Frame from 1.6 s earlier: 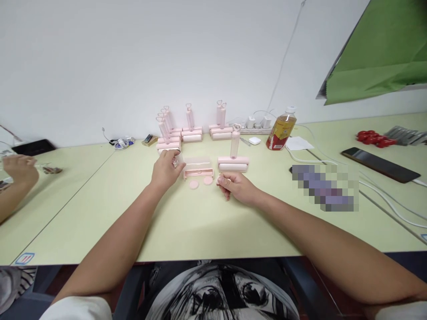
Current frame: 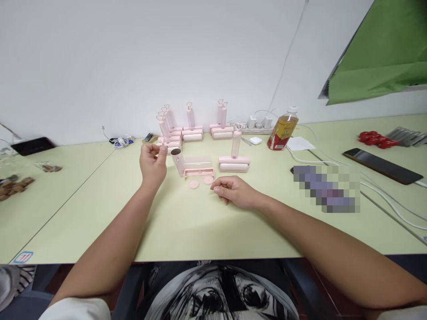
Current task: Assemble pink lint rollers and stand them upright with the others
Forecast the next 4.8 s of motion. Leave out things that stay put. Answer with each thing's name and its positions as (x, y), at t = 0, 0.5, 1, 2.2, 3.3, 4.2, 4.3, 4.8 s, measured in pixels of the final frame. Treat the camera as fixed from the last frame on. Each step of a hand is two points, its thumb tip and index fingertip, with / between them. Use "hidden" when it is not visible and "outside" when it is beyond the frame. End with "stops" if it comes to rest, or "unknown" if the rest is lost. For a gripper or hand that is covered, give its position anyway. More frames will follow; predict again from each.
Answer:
pink spray pump cap with loop: (162, 142) (174, 152) stops
pink lint roller frame: (234, 161) (234, 161) (234, 161) (234, 161) (234, 161) (236, 151) (230, 161) (213, 179)
translucent roller cover: (234, 167) (234, 167) (234, 167) (234, 167) (234, 167) (236, 162) (233, 173) (222, 184)
white adhesive paper roll: (234, 166) (234, 166) (234, 166) (234, 166) (234, 166) (235, 160) (234, 171) (221, 183)
clear pink handle tube: (236, 147) (236, 147) (236, 147) (236, 147) (236, 147) (236, 128) (221, 144) (192, 169)
pink spray pump cap with loop: (238, 132) (238, 132) (238, 132) (238, 132) (238, 132) (236, 106) (210, 123) (170, 160)
left hand: (165, 147)/(159, 149) (179, 156)/(172, 152) (179, 158)/(174, 159) (208, 190)/(209, 187) (200, 186)/(204, 184) (202, 170)/(202, 173) (200, 169)/(202, 169) (212, 179)/(210, 175)
right hand: (212, 189)/(213, 193) (211, 192)/(213, 194) (211, 193)/(212, 195) (212, 194)/(211, 196) (241, 156)/(243, 150) (244, 156)/(245, 144) (243, 160)/(239, 148) (227, 174)/(220, 162)

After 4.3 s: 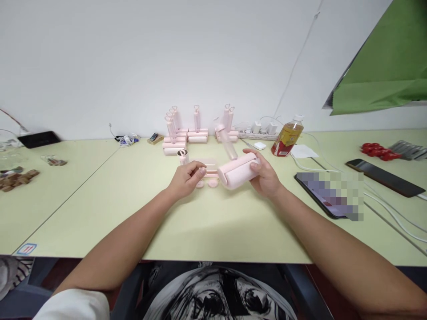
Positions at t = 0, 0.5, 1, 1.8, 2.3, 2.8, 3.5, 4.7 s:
pink lint roller frame: (236, 164) (219, 181) (205, 166) (193, 163) (206, 171) (228, 182) (224, 203) (224, 188)
translucent roller cover: (240, 176) (230, 185) (235, 167) (228, 171) (239, 164) stops
white adhesive paper roll: (240, 174) (227, 185) (215, 166) (201, 161) (213, 171) (230, 172) (222, 190) (228, 173)
clear pink handle tube: (228, 147) (199, 170) (178, 160) (168, 155) (186, 164) (211, 200) (216, 227) (209, 203)
pink spray pump cap with loop: (219, 126) (179, 160) (156, 158) (146, 150) (166, 161) (195, 219) (211, 255) (198, 219)
left hand: (206, 170)/(206, 171) (218, 181)/(215, 177) (199, 164)/(197, 162) (189, 156)/(186, 158) (206, 170)/(200, 169) (205, 171)/(205, 166) (218, 187)/(206, 183) (219, 178)/(214, 172)
right hand: (248, 163)/(244, 152) (233, 177)/(225, 164) (234, 171)/(228, 165) (240, 176)/(229, 165) (238, 164)/(237, 150) (227, 178)/(218, 171) (221, 198)/(212, 191) (225, 174)/(222, 170)

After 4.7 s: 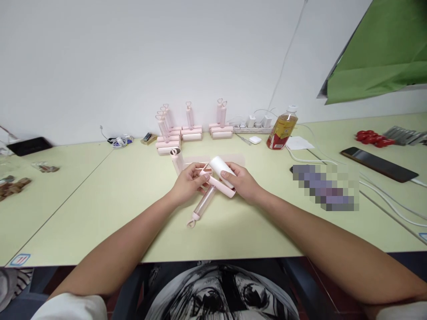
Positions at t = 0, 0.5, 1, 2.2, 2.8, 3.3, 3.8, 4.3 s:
pink lint roller frame: (219, 186) (211, 192) (214, 201) stops
white adhesive paper roll: (223, 170) (226, 171) (224, 173) (221, 180) stops
clear pink handle tube: (205, 202) (191, 199) (195, 205) stops
pink spray pump cap with loop: (194, 219) (176, 208) stops
left hand: (214, 175)/(209, 169) (210, 177)/(211, 170) (214, 185)/(215, 182) (212, 183)/(206, 172) (211, 185)/(201, 173) (209, 177)/(199, 171) (202, 171)/(203, 172) (211, 180)/(211, 181)
right hand: (219, 171)/(217, 168) (226, 165)/(220, 167) (225, 167)/(218, 169) (220, 175)/(213, 176) stops

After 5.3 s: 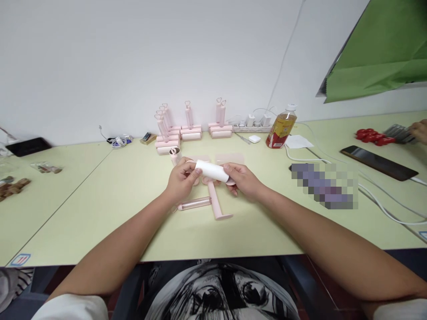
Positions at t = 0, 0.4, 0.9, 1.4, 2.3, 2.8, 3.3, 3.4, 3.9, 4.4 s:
white adhesive paper roll: (212, 171) (208, 164) (225, 165) (226, 161) (254, 141) (253, 139) (250, 147) (255, 147) (259, 153) (257, 152)
clear pink handle tube: (195, 204) (195, 204) (195, 204) hidden hidden hidden hidden hidden hidden (209, 199)
round pink end cap: (230, 181) (228, 181) (226, 185) (221, 185) hidden hidden hidden hidden hidden (242, 172)
left hand: (203, 169)/(201, 174) (198, 164)/(196, 171) (202, 168)/(205, 164) (219, 191)/(221, 186) (227, 186)/(219, 191) (235, 181)/(234, 183) (231, 187)/(236, 184) (232, 188)/(236, 185) (231, 182)/(235, 180) (208, 201)/(198, 199)
right hand: (221, 166)/(219, 173) (223, 170)/(217, 169) (221, 170)/(216, 176) (224, 170)/(215, 172) (246, 152)/(242, 151) (248, 152)/(244, 148) (254, 145)/(249, 146) (259, 143)/(254, 146) (259, 143)/(254, 147) unknown

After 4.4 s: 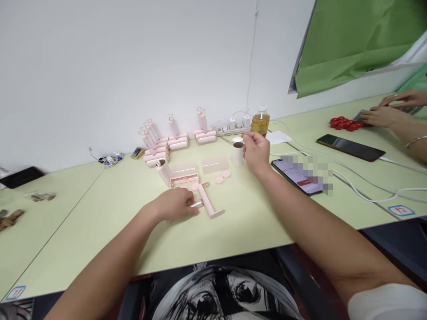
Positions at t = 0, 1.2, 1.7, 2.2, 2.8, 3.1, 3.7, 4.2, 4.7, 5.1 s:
pink lint roller frame: (207, 202) (210, 183) (216, 189) (213, 187) (219, 193) (214, 195) (213, 177) stops
clear pink handle tube: (196, 205) (197, 191) (202, 195) (202, 192) (184, 181) (188, 184) (187, 182) (191, 184) (191, 183) (199, 185)
left hand: (197, 207)/(189, 206) (202, 195)/(198, 193) (204, 198)/(202, 192) (204, 197)/(202, 189) (189, 188)/(188, 182) (192, 190)/(191, 183) (191, 189)/(190, 184) (194, 191)/(194, 183) (194, 191)/(195, 184) (199, 195)/(196, 184)

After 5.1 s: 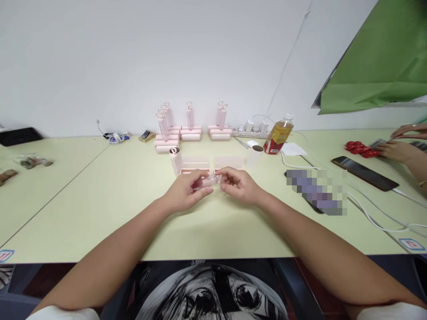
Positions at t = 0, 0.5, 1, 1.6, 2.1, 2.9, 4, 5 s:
clear pink handle tube: (210, 180) (223, 188) (240, 180) (257, 163) stops
pink spray pump cap with loop: hidden (202, 191) (196, 192) (207, 194) (208, 182) hidden hidden hidden
left hand: (211, 190)/(209, 179) (215, 194)/(202, 198) (215, 193)/(203, 201) (218, 201)/(208, 196) (214, 187)/(206, 181) (213, 192)/(211, 195) (211, 209)/(206, 209) (208, 204)/(208, 207)
right hand: (219, 185)/(214, 177) (215, 194)/(209, 189) (236, 179)/(222, 176) (251, 169)/(256, 173) (250, 155)/(256, 158) (250, 174)/(252, 177) (222, 216)/(216, 215) (215, 209)/(207, 207)

